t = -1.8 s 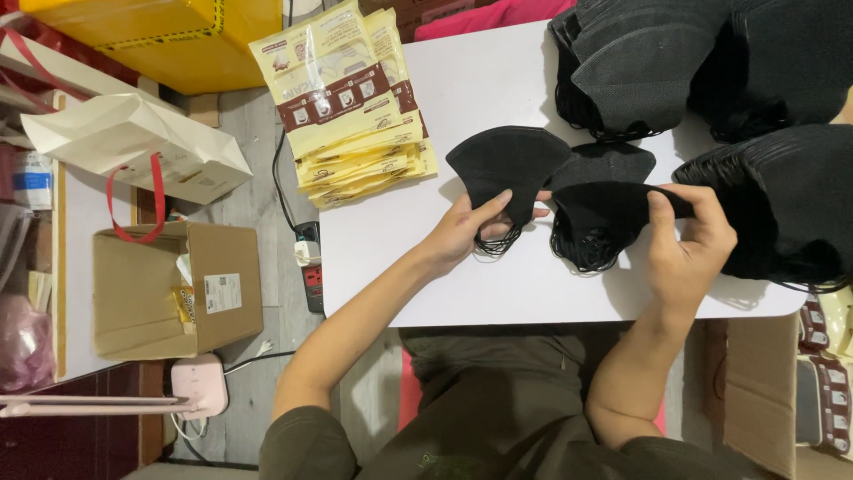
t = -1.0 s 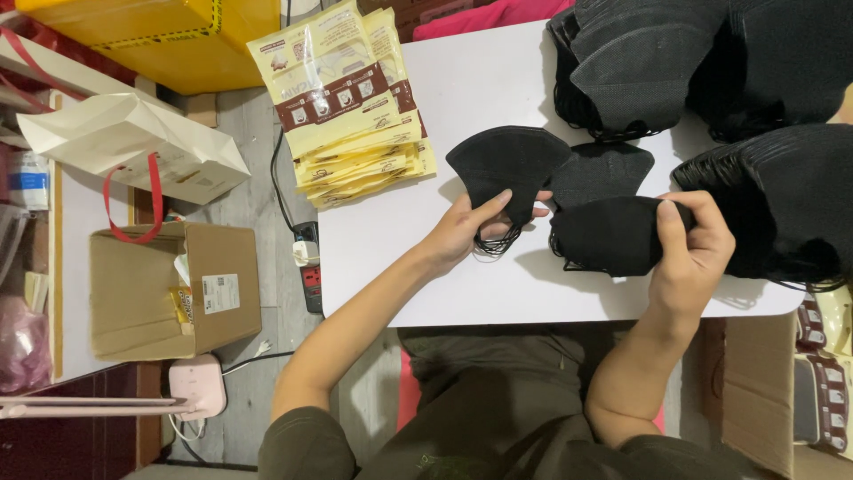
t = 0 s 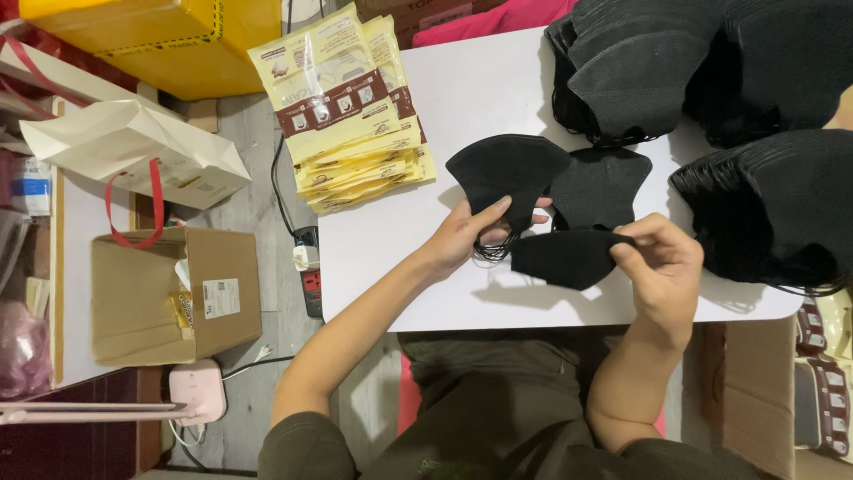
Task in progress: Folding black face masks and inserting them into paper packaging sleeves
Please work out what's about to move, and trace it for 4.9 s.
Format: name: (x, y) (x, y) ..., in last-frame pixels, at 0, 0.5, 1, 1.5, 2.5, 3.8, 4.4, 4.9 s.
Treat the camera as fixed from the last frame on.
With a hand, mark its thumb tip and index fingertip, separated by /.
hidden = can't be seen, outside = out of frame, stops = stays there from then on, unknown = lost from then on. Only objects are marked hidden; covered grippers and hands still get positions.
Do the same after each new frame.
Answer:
bunch of black face masks: (507, 173) (510, 174) (517, 181) (523, 185) (529, 184) stops
black face mask: (569, 257) (538, 277) (530, 269) (531, 250) (532, 229) (530, 223) stops
left hand: (511, 198)/(544, 198) (514, 197)/(537, 197) (527, 206)/(540, 199) (512, 218)/(526, 209) (518, 240)/(529, 227) stops
right hand: (614, 242)/(619, 239) (582, 263)/(579, 257) (577, 252)/(582, 243) (574, 236)/(582, 230) (574, 220)/(586, 223) (570, 212)/(586, 220) stops

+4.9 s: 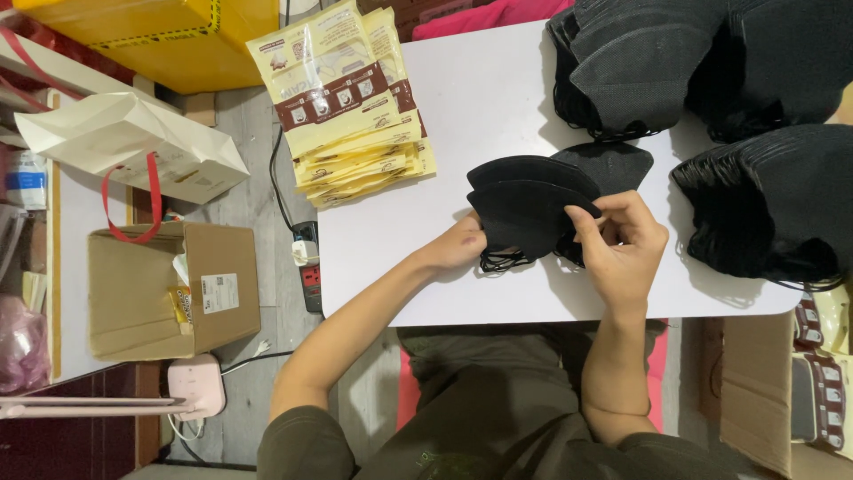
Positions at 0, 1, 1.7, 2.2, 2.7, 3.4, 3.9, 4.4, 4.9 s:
bunch of black face masks: (530, 175) (530, 174) (530, 173) (533, 179) (534, 210) stops
left hand: (521, 235)/(530, 226) (511, 234)/(523, 236) (518, 234)/(532, 231) (522, 248)/(537, 248) (526, 252)/(539, 258) (518, 257)/(534, 259) (500, 273)/(545, 240) (493, 268)/(527, 239) (492, 267)/(527, 231)
right hand: (570, 202)/(588, 211) (571, 202)/(588, 211) (571, 202)/(588, 211) (576, 199)/(595, 209) (581, 193)/(596, 210) (578, 188)/(628, 174) (578, 189)/(624, 176) (577, 189)/(619, 176) (577, 188)/(616, 177)

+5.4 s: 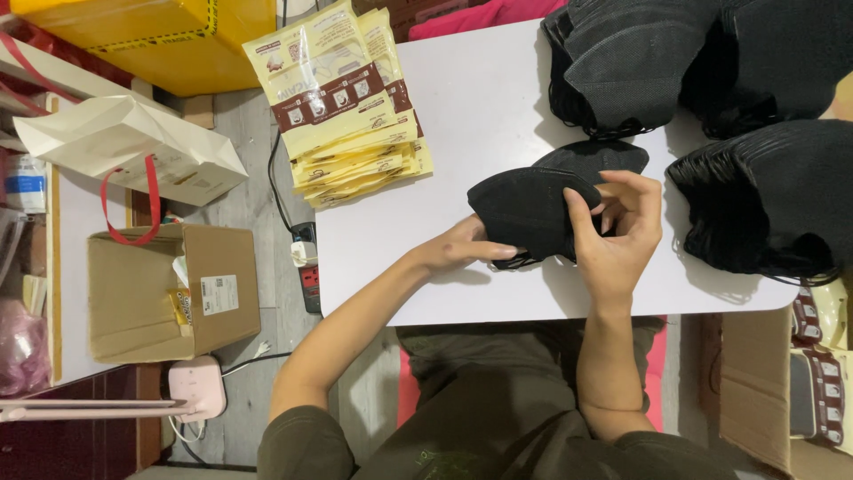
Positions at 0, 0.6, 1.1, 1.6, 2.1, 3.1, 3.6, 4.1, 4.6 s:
bunch of black face masks: (530, 211) (530, 208) (531, 204) (533, 203) (518, 180) (511, 168) (509, 166) (505, 162) (499, 159)
left hand: (507, 256)/(533, 221) (529, 240)/(548, 228) (529, 228)/(550, 229) (527, 232)/(542, 231) (513, 207)/(518, 225) (519, 195)/(528, 189) (514, 195)/(523, 190) (520, 182)/(533, 181) (506, 183)/(518, 178)
right hand: (569, 188)/(609, 177) (571, 187)/(603, 177) (573, 187)/(607, 181) (588, 193)/(627, 179) (615, 182)/(617, 185) (599, 186)/(618, 159) (595, 189)/(618, 156) (593, 189)/(622, 146) (594, 189)/(624, 145)

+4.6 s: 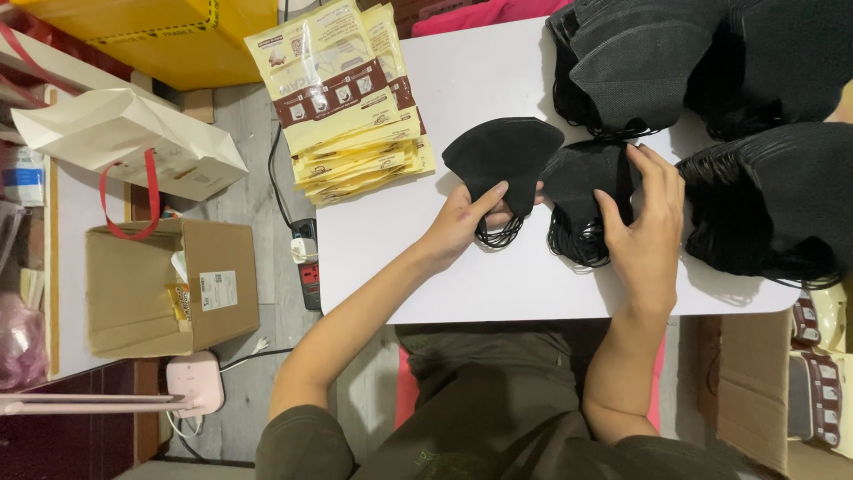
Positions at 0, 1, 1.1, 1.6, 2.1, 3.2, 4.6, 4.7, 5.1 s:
bunch of black face masks: (503, 159) (496, 154) (497, 156) (498, 156) (497, 158) (503, 163) (518, 174) (521, 178) (531, 183)
black face mask: (589, 180) (590, 176) (590, 177) (594, 179) (596, 200) (622, 253) (528, 252) (525, 245) (528, 223)
left hand: (510, 183)/(521, 178) (507, 176)/(521, 173) (508, 177)/(521, 172) (503, 181)/(530, 181) (501, 183)/(528, 179) (507, 189)/(537, 189) (513, 208)/(527, 210) (501, 223)/(526, 221) (507, 238)/(519, 232)
right hand: (597, 190)/(629, 147) (597, 192)/(636, 149) (598, 191)/(638, 147) (607, 192)/(636, 173) (629, 192)/(630, 187) (678, 228)/(677, 227) (571, 242)/(584, 240) (569, 235)/(582, 235) (570, 214)/(587, 225)

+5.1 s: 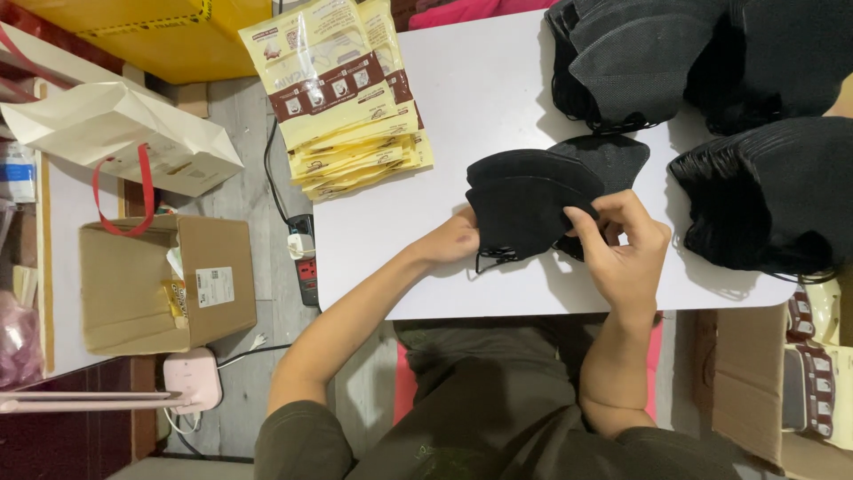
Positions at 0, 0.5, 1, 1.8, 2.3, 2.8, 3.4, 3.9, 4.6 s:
bunch of black face masks: (530, 173) (532, 196) (531, 205) (513, 219) (500, 214) (529, 222) (484, 242) (485, 233) (494, 248)
left hand: (506, 229)/(518, 223) (514, 236)/(527, 239) (513, 230)/(529, 229) (509, 201)/(521, 198) (493, 188)/(520, 178) (490, 223)/(506, 205) (481, 239)/(478, 225) (477, 233)/(477, 225) (476, 244)/(464, 229)
right hand: (570, 205)/(588, 215) (577, 192)/(599, 211) (574, 194)/(619, 175) (546, 217)/(577, 182) (530, 216)/(534, 226) (551, 218)/(557, 215) (483, 260)/(487, 205) (490, 247)/(497, 184) (524, 238)/(525, 229)

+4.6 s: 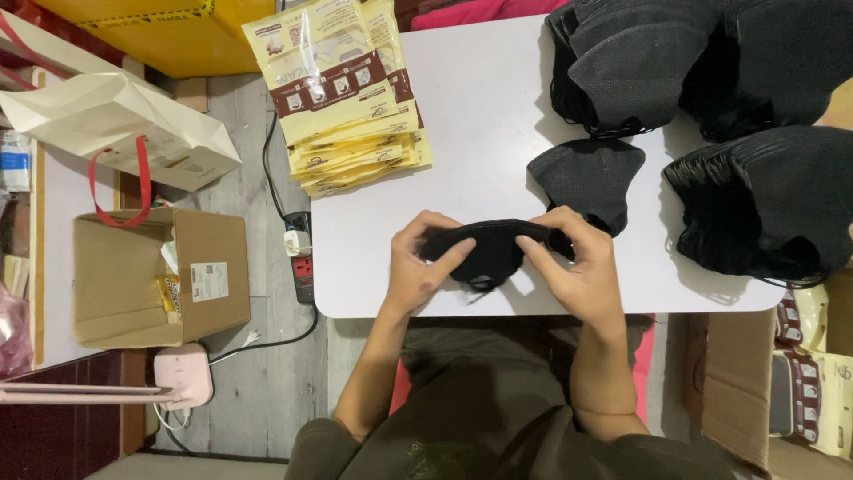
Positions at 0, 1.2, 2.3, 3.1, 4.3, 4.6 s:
bunch of black face masks: (492, 249) (498, 247) (496, 230) (477, 212) stops
left hand: (474, 245)/(462, 230) (501, 274)/(518, 256) (506, 245)/(513, 244) (488, 229)/(497, 221) stops
right hand: (521, 240)/(523, 231) (534, 232)/(536, 217) (537, 214)/(547, 192) (588, 189)/(605, 162) (582, 196)/(616, 156) (582, 195)/(614, 156)

